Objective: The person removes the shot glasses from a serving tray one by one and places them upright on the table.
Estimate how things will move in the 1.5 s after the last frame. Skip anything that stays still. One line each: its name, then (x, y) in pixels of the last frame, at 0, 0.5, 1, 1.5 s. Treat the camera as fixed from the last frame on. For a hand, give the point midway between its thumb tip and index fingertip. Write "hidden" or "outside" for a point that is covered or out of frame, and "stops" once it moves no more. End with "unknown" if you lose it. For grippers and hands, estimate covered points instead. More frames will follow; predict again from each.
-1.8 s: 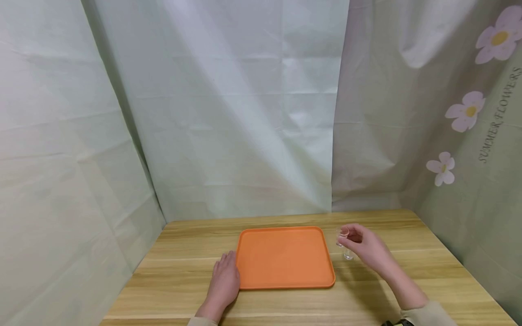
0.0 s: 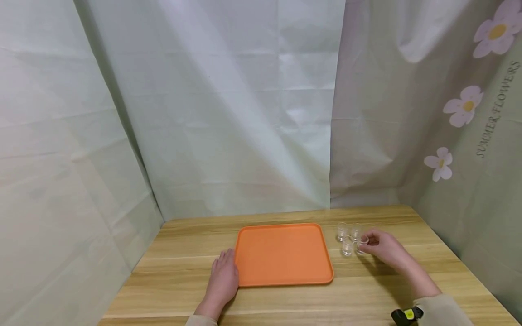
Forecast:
right hand: (353, 245) (353, 245) (353, 243) (355, 232)

